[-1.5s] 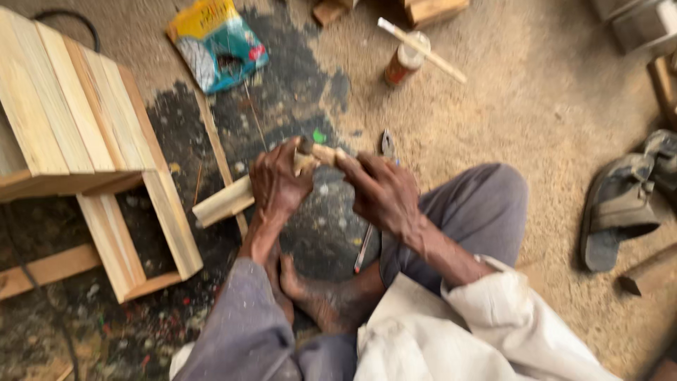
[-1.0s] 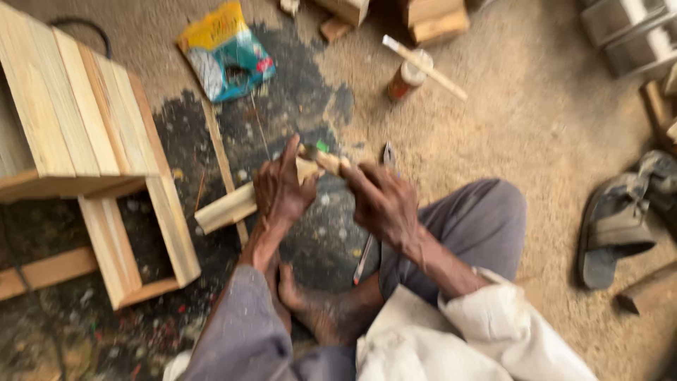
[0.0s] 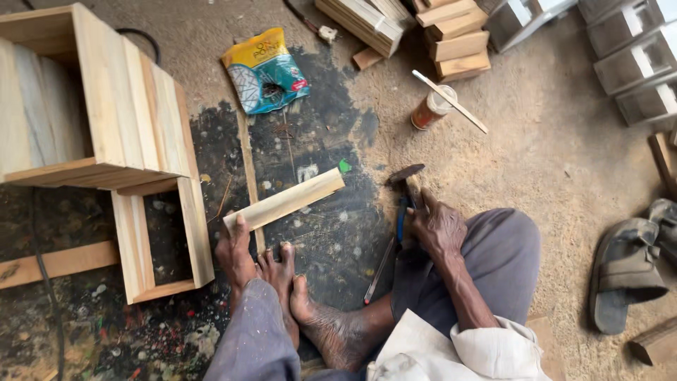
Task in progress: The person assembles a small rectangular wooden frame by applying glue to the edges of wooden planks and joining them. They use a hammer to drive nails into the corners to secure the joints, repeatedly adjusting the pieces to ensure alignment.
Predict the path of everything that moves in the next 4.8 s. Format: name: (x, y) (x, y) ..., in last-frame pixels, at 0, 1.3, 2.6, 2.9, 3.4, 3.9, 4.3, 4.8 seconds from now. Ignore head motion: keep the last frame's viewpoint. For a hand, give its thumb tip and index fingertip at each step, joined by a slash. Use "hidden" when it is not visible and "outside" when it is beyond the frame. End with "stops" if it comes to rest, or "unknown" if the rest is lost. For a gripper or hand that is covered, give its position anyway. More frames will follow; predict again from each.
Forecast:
small rectangular wooden frame: (286, 202) (303, 209) (301, 201) (304, 199) (306, 199) (302, 195) (287, 176) (326, 174)
hammer with wooden handle: (415, 194) (417, 199) (414, 195) (393, 183) (363, 168) (418, 173) (418, 175) (341, 182)
left hand: (239, 216)/(238, 210) (270, 232)/(275, 237) (316, 195)/(302, 164) (298, 171)/(306, 158) (327, 189)/(312, 157) (271, 198)/(238, 182) (266, 174)/(230, 151) (321, 186)/(302, 160)
right hand: (412, 205)/(425, 181) (350, 204)/(349, 176) (411, 214)/(426, 200) (389, 206)/(402, 173) (376, 194)/(365, 168) (413, 199)/(427, 173) (406, 202)/(428, 170) (364, 209)/(355, 177)

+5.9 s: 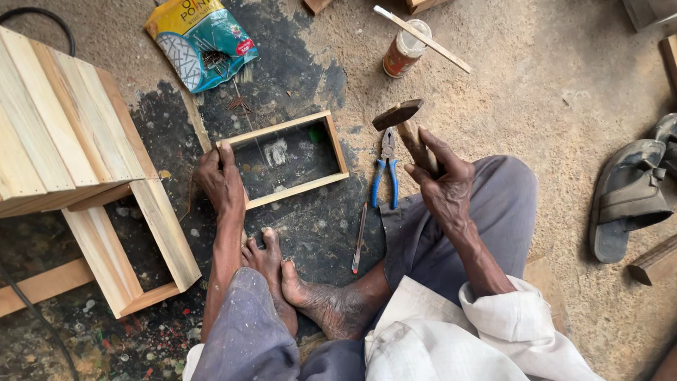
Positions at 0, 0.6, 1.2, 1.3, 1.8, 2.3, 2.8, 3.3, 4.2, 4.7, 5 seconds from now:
small rectangular wooden frame: (282, 159) (282, 163) (281, 164) (281, 163) (279, 161) (296, 164) (308, 164) (295, 166) (308, 164) stops
hammer with wooden handle: (414, 141) (373, 131) (349, 130) (351, 132) (367, 183) (359, 161) (267, 143) (404, 136) (344, 180) (337, 196) (328, 182)
left hand: (227, 144)/(231, 156) (303, 163)/(280, 131) (295, 165)/(280, 131) (294, 163)/(279, 129) (296, 160)/(281, 126) (310, 162)/(294, 130) (326, 170)/(307, 151) (251, 158)/(209, 140) (292, 168)/(272, 143) (291, 175)/(280, 144) (293, 173)/(277, 145)
right hand: (408, 167)/(424, 132) (383, 159)/(382, 132) (362, 149)/(351, 125) (366, 159)/(356, 135) (386, 204)/(368, 178) (372, 177)/(364, 155) (291, 158)/(258, 134) (406, 165)/(416, 131) (352, 198)/(349, 170) (360, 197)/(344, 178) (366, 193)/(334, 175)

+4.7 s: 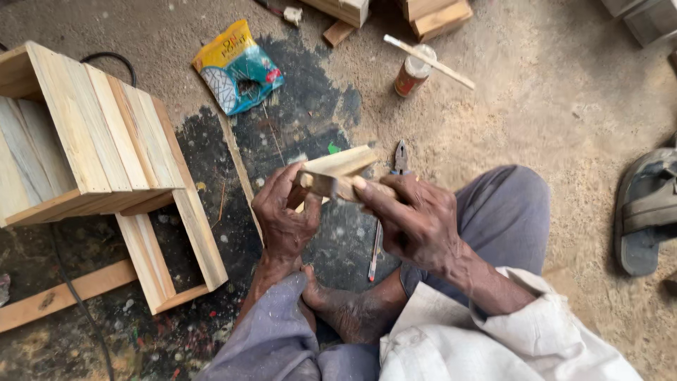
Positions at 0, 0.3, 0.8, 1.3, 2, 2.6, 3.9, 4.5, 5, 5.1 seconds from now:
small rectangular wooden frame: (332, 174) (329, 176) (290, 180) (293, 180) (291, 179) (289, 175) (299, 186) (291, 171) (291, 177) (284, 177)
hammer with wooden handle: (350, 189) (343, 182) (390, 203) (375, 218) stops
left hand: (312, 186)/(302, 158) (314, 184)/(299, 159) (234, 166)/(235, 161) (242, 170)/(242, 169) (246, 161)/(244, 164) (258, 188)/(234, 181) (267, 167)/(258, 156) (242, 167)/(232, 146) (298, 189)/(275, 156) (303, 188)/(280, 179)
right hand: (375, 204)/(358, 183) (381, 202)/(351, 183) (391, 225)/(394, 187) (379, 217)/(378, 196) (354, 203)/(339, 183) (349, 187)/(347, 166) (344, 180)/(342, 151) (344, 165)/(349, 126) (340, 170)/(329, 144) (341, 170)/(330, 148)

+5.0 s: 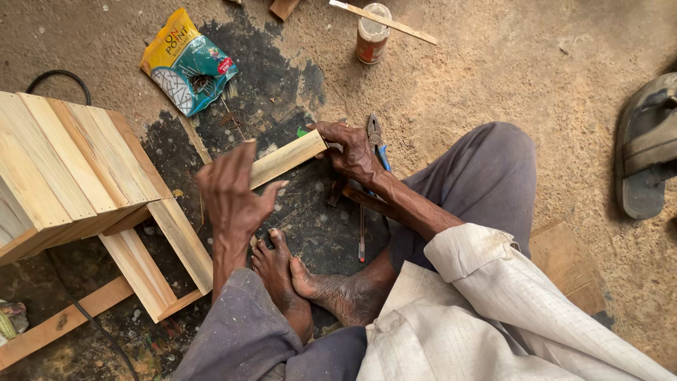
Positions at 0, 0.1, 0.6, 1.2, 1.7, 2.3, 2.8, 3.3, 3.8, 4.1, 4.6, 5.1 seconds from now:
small rectangular wooden frame: (273, 166) (267, 167) (269, 179) (275, 168) (278, 164) (277, 160) (271, 164) (289, 154) (297, 153) (293, 156) (274, 167) (276, 169)
hammer with wooden handle: (363, 199) (363, 199) (363, 199) (359, 133) (356, 143) (371, 181) (354, 202) (238, 187) (242, 175) (254, 171) (354, 214) (360, 171)
left hand: (281, 177)/(250, 148) (289, 174)/(264, 169) (286, 187)/(265, 180) (281, 166)/(269, 172) (291, 170)/(275, 156) (284, 162)/(273, 158) (278, 161)/(273, 149) (314, 139)/(296, 145) (316, 143)/(300, 148) (309, 148)/(298, 153) (271, 152)/(273, 125) (297, 161)/(263, 137)
right hand: (323, 150)/(305, 126) (323, 150)/(307, 130) (351, 188)/(343, 156) (369, 156)/(367, 126) (370, 163)/(360, 132) (372, 196)/(370, 165) (367, 213)/(355, 183) (291, 194)/(250, 183) (273, 187)/(240, 166) (299, 188)/(264, 163) (364, 230)/(354, 205) (374, 187)/(369, 162)

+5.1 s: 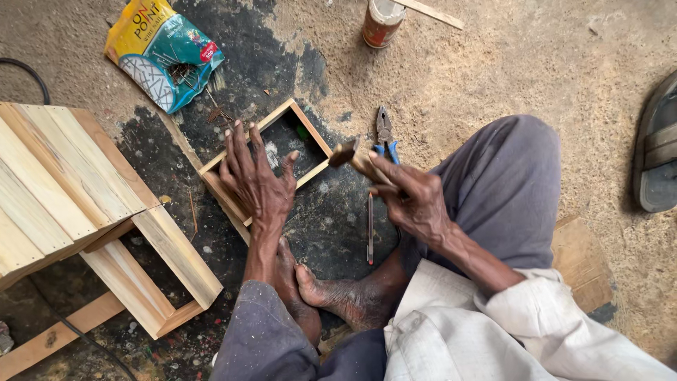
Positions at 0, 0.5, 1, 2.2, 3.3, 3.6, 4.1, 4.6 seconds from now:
small rectangular wooden frame: (270, 161) (270, 162) (268, 157) (250, 156) (263, 151) (275, 144) (297, 131) (185, 279)
hammer with wooden handle: (366, 167) (300, 107) (329, 125) (351, 204) (364, 201) stops
left hand: (292, 151)/(254, 126) (296, 154)/(259, 129) (291, 150)/(255, 124) (253, 210)/(217, 198) (251, 202)/(230, 190) (267, 201)/(231, 186) (306, 180)/(300, 165) (219, 286)/(214, 290)
right hand: (378, 180)/(373, 154) (322, 119)/(306, 104) (346, 136)/(328, 115) (350, 197)/(358, 187) (341, 154)/(326, 141) (341, 150)/(333, 133) (360, 141)/(352, 120) (354, 151)/(348, 130)

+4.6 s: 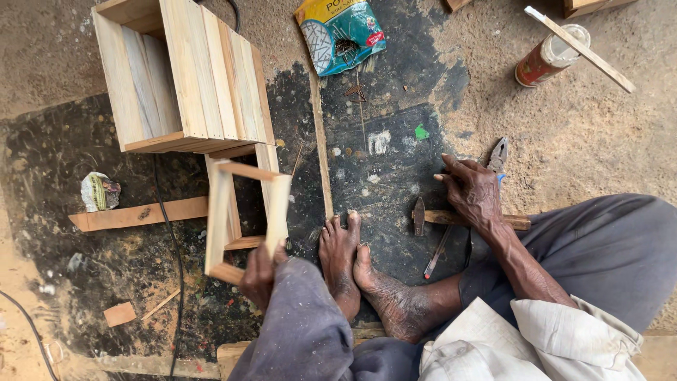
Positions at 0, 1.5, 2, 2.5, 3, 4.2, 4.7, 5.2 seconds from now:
small rectangular wooden frame: (246, 222) (219, 202) (328, 185) (384, 158) (373, 157) (373, 157) (367, 156) (365, 155)
hammer with wooden handle: (450, 218) (450, 218) (450, 218) (450, 218) (450, 218) (451, 217) (485, 218) (536, 194)
small metal nail: hidden hidden hidden hidden hidden (365, 135) (426, 139) (425, 141)
left hand: (274, 241)/(268, 242) (244, 223)/(222, 218) (302, 217)/(298, 191) (358, 183)/(358, 144) (333, 98)/(342, 91) (355, 130)/(358, 120) (430, 137)/(432, 132) (423, 141)/(420, 123)
right hand: (442, 177)/(445, 155) (434, 181)/(437, 159) (432, 181)/(432, 160) (433, 189)/(433, 168) (436, 195)/(433, 175) (424, 219)/(411, 191) (461, 231)/(464, 197) (504, 222)/(546, 188)

